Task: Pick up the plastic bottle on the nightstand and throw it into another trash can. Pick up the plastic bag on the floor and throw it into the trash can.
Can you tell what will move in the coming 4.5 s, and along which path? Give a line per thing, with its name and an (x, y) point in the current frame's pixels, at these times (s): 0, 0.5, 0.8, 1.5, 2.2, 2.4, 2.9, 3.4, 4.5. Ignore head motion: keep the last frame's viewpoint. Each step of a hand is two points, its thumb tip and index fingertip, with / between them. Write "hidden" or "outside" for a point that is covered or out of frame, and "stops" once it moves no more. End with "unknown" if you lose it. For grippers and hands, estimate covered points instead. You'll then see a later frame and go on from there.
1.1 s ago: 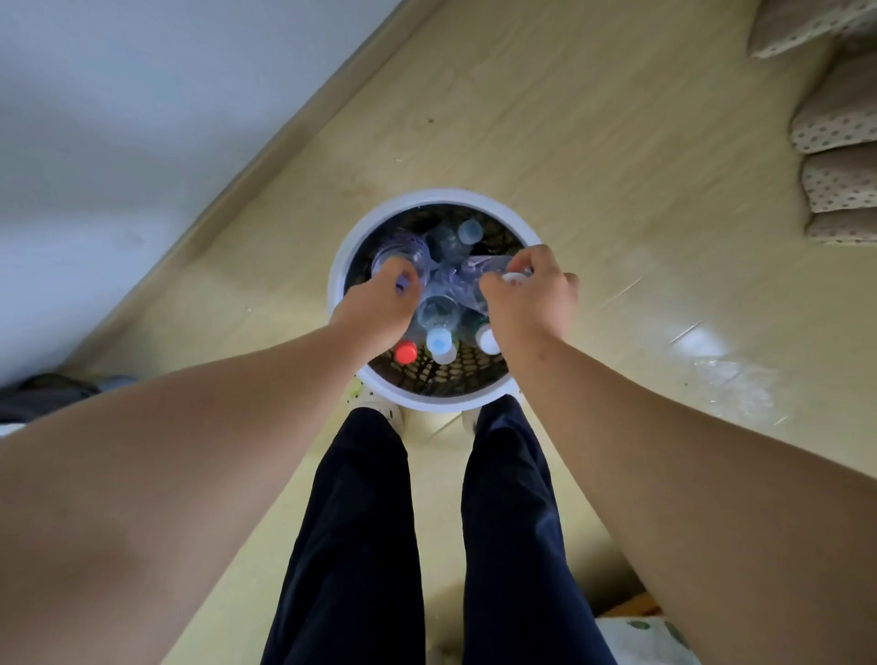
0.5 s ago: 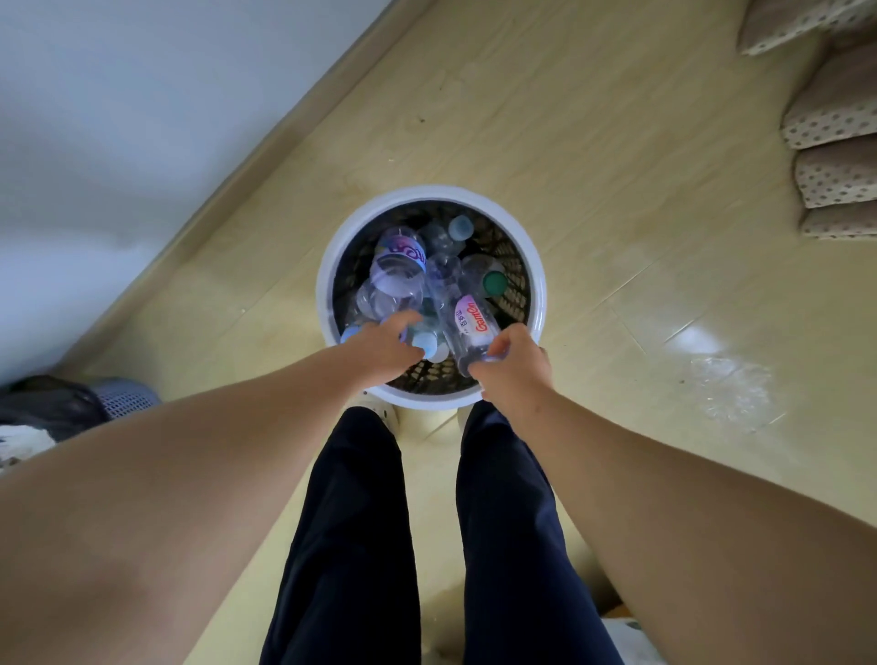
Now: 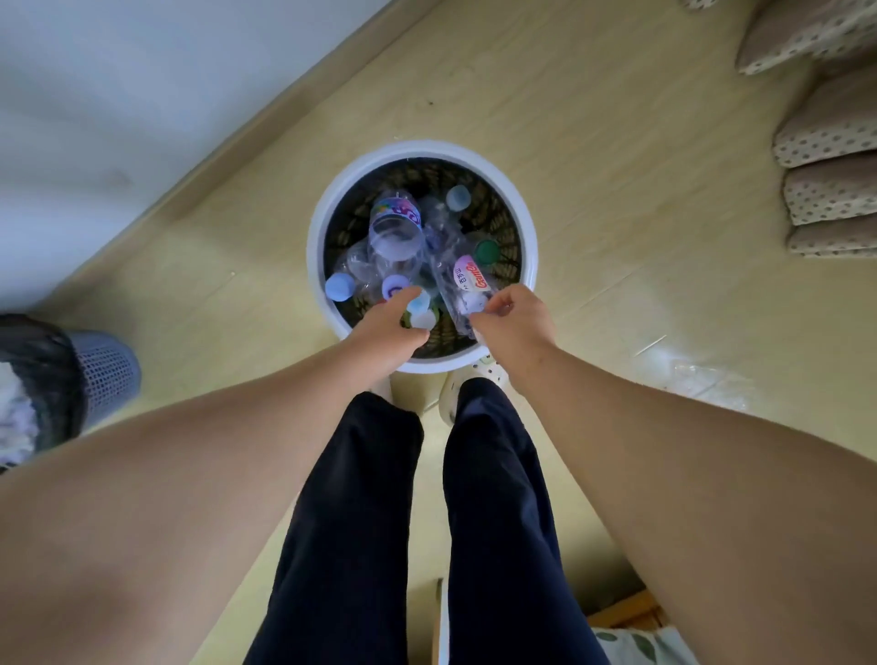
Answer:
clear plastic bag: (702, 384) (702, 384) (702, 384) (702, 384) (684, 407) (707, 424) outside hidden hidden
left hand: (419, 328)/(420, 281) (426, 382)/(423, 356) (569, 472)/(580, 465) (793, 478)/(787, 452) (688, 404)/(688, 398) (710, 420)/(706, 414) outside unknown
right hand: (474, 312)/(484, 306) (525, 402)/(536, 378) (660, 518)/(664, 486) (824, 548)/(816, 526) (705, 433)/(695, 425) (740, 459)/(724, 444) outside unknown

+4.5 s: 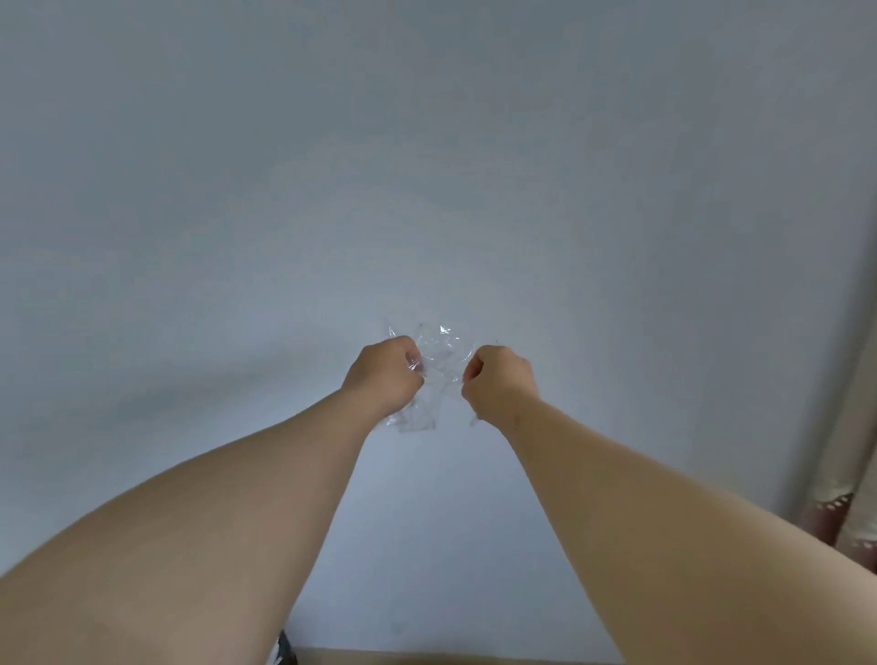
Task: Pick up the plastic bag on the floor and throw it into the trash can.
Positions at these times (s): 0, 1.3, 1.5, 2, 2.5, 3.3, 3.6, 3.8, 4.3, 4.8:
clear plastic bag: (436, 370) (188, 544) (205, 567) (221, 628) outside outside stops
left hand: (414, 373)/(421, 366) (166, 542)/(173, 527) (190, 573)/(187, 556) (211, 630)/(208, 630) outside outside outside outside outside outside
right hand: (485, 380)/(469, 382) (217, 536)/(208, 533) (229, 571)/(225, 569) (249, 634)/(247, 631) outside outside outside outside outside outside

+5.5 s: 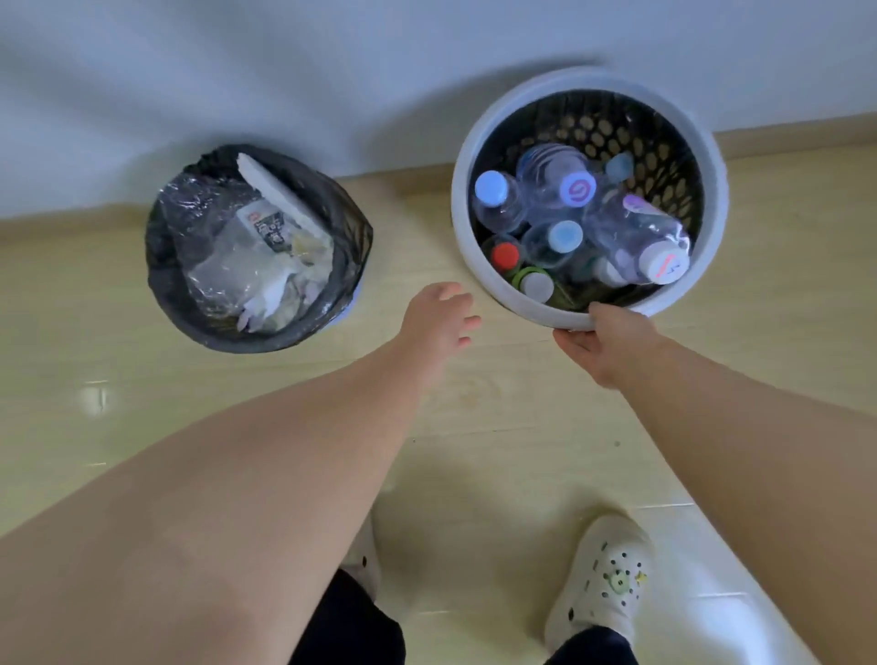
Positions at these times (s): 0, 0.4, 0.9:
left hand: (469, 301)/(463, 288) (396, 330)/(402, 325) (223, 344)/(230, 364)
right hand: (584, 307)/(581, 304) (546, 295)/(538, 320) (294, 296)/(327, 307)

